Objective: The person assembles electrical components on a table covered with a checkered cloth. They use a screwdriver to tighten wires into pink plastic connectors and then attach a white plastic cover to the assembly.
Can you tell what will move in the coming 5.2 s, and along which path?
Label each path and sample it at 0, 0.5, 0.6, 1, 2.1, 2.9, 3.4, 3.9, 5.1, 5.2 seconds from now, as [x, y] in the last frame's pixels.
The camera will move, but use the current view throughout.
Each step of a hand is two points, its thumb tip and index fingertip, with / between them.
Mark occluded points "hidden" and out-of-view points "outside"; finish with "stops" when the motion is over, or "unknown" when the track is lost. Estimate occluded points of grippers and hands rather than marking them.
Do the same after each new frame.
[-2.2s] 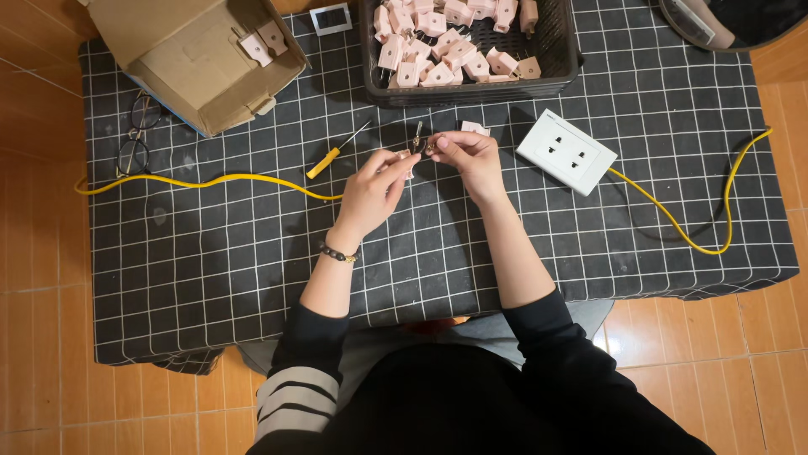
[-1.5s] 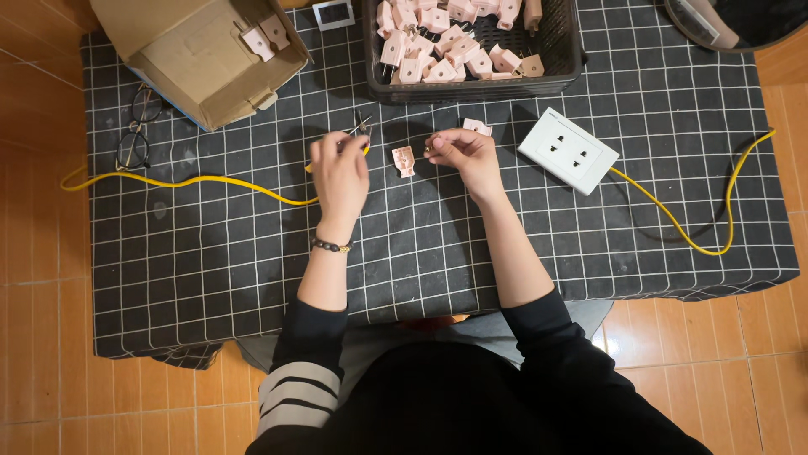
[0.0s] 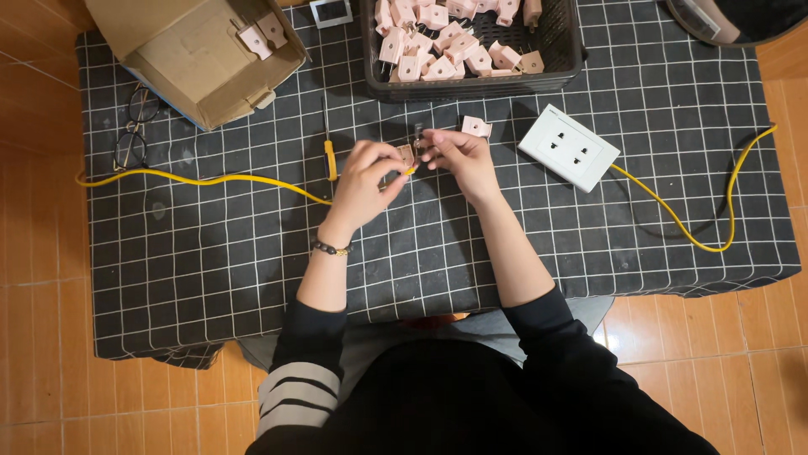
yellow-handled screwdriver: [328, 147] [328, 147] [325, 145] [317, 141] [359, 144] [368, 150] [366, 149] [370, 154] stops
left hand: [407, 176]/[405, 173] [408, 177]/[408, 175] [377, 159]/[373, 147] [313, 148]/[313, 133] [363, 150]/[357, 134] [368, 153]/[365, 141] [367, 154]/[363, 140] [371, 158]/[370, 149] stops
right hand: [433, 135]/[424, 131] [433, 142]/[426, 138] [434, 136]/[427, 133] [432, 136]/[428, 131] [437, 134]/[433, 129] [439, 133]/[433, 127] [440, 133]/[434, 125] [444, 130]/[438, 122] [433, 137]/[433, 129] [431, 137]/[431, 130]

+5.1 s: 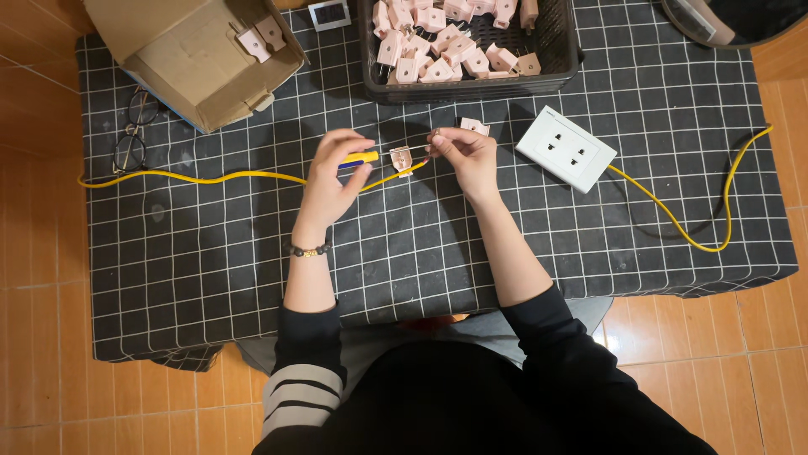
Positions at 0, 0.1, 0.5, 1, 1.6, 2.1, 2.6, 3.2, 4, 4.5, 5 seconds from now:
yellow-handled screwdriver: [372, 155] [371, 156] [371, 156] [367, 169] [381, 175] [381, 174] [384, 179] [372, 167] [357, 159] [346, 152] [346, 152]
metal plug prong: [431, 148] [429, 146] [428, 147] [427, 148] [435, 140] [438, 147] [438, 140] [445, 136] hidden hidden [442, 150]
left hand: [368, 160]/[372, 144] [368, 159]/[374, 148] [369, 155]/[370, 149] [361, 150]/[368, 154] [387, 181]/[387, 174] [387, 178]/[386, 170] [390, 182]/[391, 176] [377, 171]/[375, 162] [377, 153]/[375, 130] [400, 167]/[404, 164] [394, 161]/[397, 161]
right hand: [430, 136]/[430, 129] [429, 137]/[429, 130] [429, 138]/[428, 130] [428, 139]/[427, 131] [441, 132]/[436, 128] [444, 136]/[438, 142] [444, 131]/[440, 135] [451, 126]/[447, 123] [429, 144]/[428, 135] [412, 159]/[409, 156] [475, 136]/[478, 109]

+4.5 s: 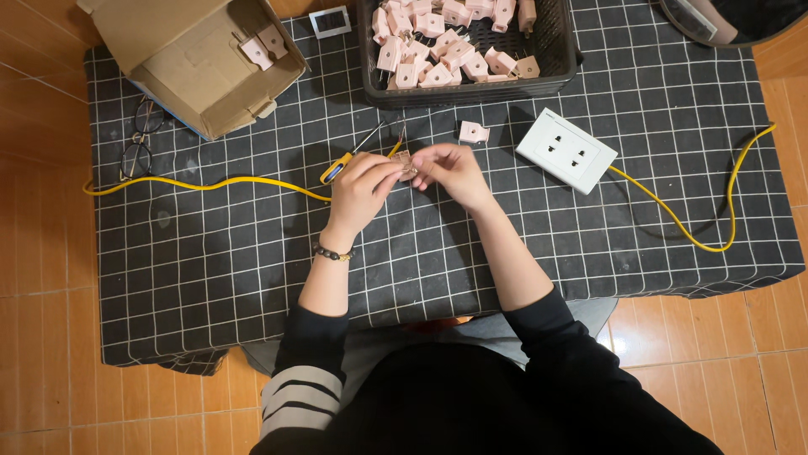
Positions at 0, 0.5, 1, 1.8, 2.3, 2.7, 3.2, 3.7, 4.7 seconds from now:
yellow-handled screwdriver: [347, 158] [347, 158] [347, 158] [347, 158] [347, 158] [349, 157] [382, 153] [391, 159] [394, 161]
pink plug body half: [473, 131] [472, 130] [443, 140] [414, 174] [414, 173] [438, 143] [449, 136] [451, 136] [455, 139]
left hand: [400, 170]/[403, 167] [394, 165]/[396, 165] [394, 166]/[397, 165] [399, 167]/[406, 168] [396, 165]/[405, 161] [345, 171]/[344, 139] [385, 164]/[375, 138] [391, 165]/[390, 151] [396, 166]/[395, 157]
right hand: [411, 162]/[409, 159] [474, 138]/[477, 112] [456, 134]/[441, 133] [406, 179]/[403, 170] [405, 177]/[401, 166] [430, 142]/[431, 135] [440, 135]/[444, 127] [440, 136]/[444, 126] [447, 141]/[452, 127]

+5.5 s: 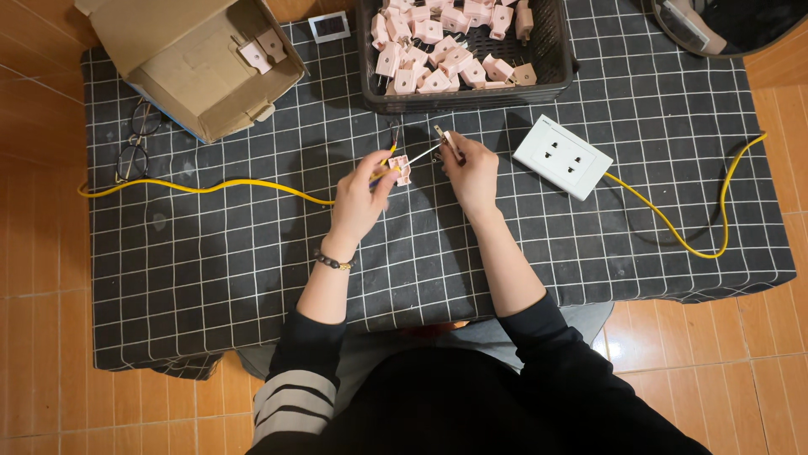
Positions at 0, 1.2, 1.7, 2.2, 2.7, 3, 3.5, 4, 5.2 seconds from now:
yellow-handled screwdriver: [390, 171] [391, 171] [405, 166] [336, 152] [345, 156] [347, 158] [352, 152] stops
pink plug body half: [452, 145] [451, 147] [425, 161] [446, 145] [449, 148] [448, 148] [452, 150] [434, 156] [417, 165]
metal plug prong: [437, 158] [437, 158] [437, 158] [437, 158] [437, 158] [437, 158] [437, 158] hidden [409, 158]
left hand: [393, 173]/[389, 155] [391, 170]/[381, 142] [406, 176]/[404, 156] [341, 158]/[332, 154] [349, 164]/[342, 155] [350, 158]/[349, 154] [367, 161]/[370, 157] [402, 175]/[400, 166] [397, 170]/[402, 163]
right hand: [445, 147]/[450, 135] [442, 148]/[448, 136] [411, 164]/[418, 154] [439, 137]/[438, 139] [438, 141]/[439, 142] [438, 141]/[439, 143] [443, 143]/[441, 145] [431, 149]/[422, 149] [409, 180]/[405, 159]

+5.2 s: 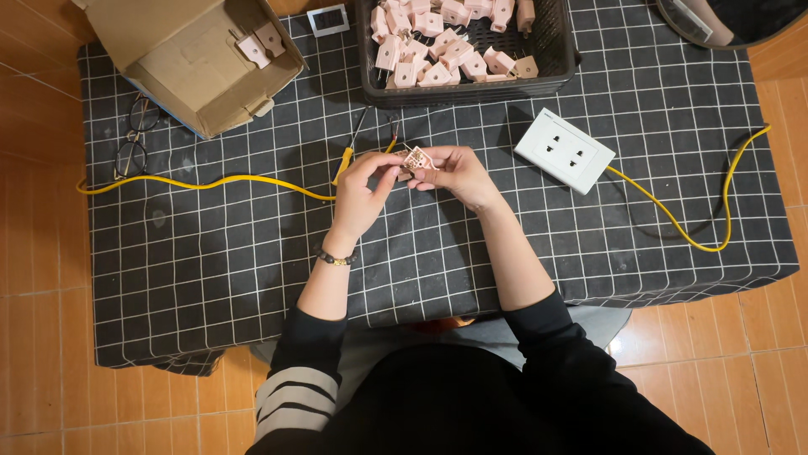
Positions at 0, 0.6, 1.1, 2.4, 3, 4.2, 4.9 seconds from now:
yellow-handled screwdriver: [347, 153] [347, 153] [347, 153] [388, 161] stops
pink plug body half: [418, 161] [416, 171] [436, 146] [446, 135] [445, 139] stops
metal plug prong: [410, 154] [409, 166] [425, 138] [437, 124] [435, 129] stops
left hand: [398, 166]/[403, 158] [397, 172]/[409, 174] [359, 156]/[364, 144] [387, 165]/[385, 157] [384, 162]/[380, 159] [381, 161]/[376, 146] [378, 161]/[368, 136]
right hand: [410, 176]/[406, 155] [407, 184]/[403, 167] [426, 147]/[423, 142] [440, 137]/[445, 124] [436, 143]/[443, 129] stops

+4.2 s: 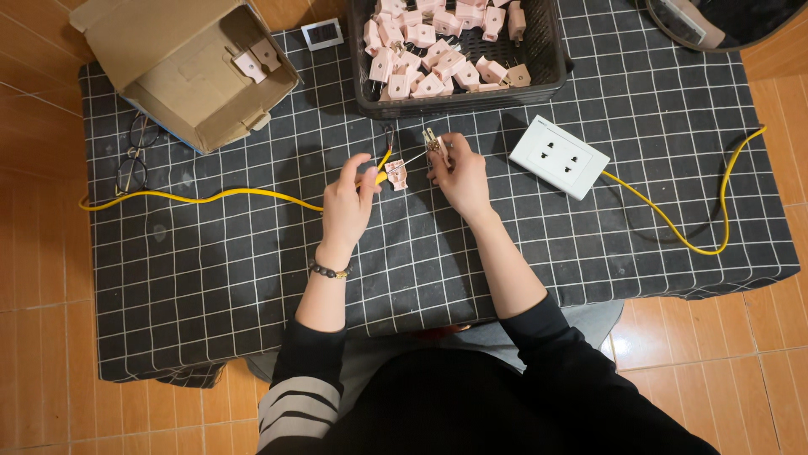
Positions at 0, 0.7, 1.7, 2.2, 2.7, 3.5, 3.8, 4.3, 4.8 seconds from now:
yellow-handled screwdriver: [380, 177] [378, 176] [376, 175] [330, 170] stops
pink plug body half: [438, 150] [435, 152] [434, 152] [434, 150] [431, 150] [419, 157] stops
metal plug prong: [428, 139] [425, 140] [423, 141] [424, 139] [422, 141] [410, 148] [404, 150] [410, 148] [412, 146]
left hand: [376, 172]/[371, 158] [373, 173]/[362, 148] [380, 174]/[376, 162] [341, 172]/[333, 157] [399, 194]/[397, 173] [403, 189]/[397, 155] [410, 193]/[392, 149] [412, 194]/[394, 169] [411, 191]/[399, 170]
right hand: [434, 155]/[437, 140] [429, 157]/[433, 142] [427, 157]/[430, 144] [429, 154]/[433, 141] [426, 155]/[430, 142] [411, 159]/[410, 152] [405, 161]/[403, 155] [410, 160]/[408, 156] [412, 159]/[410, 156]

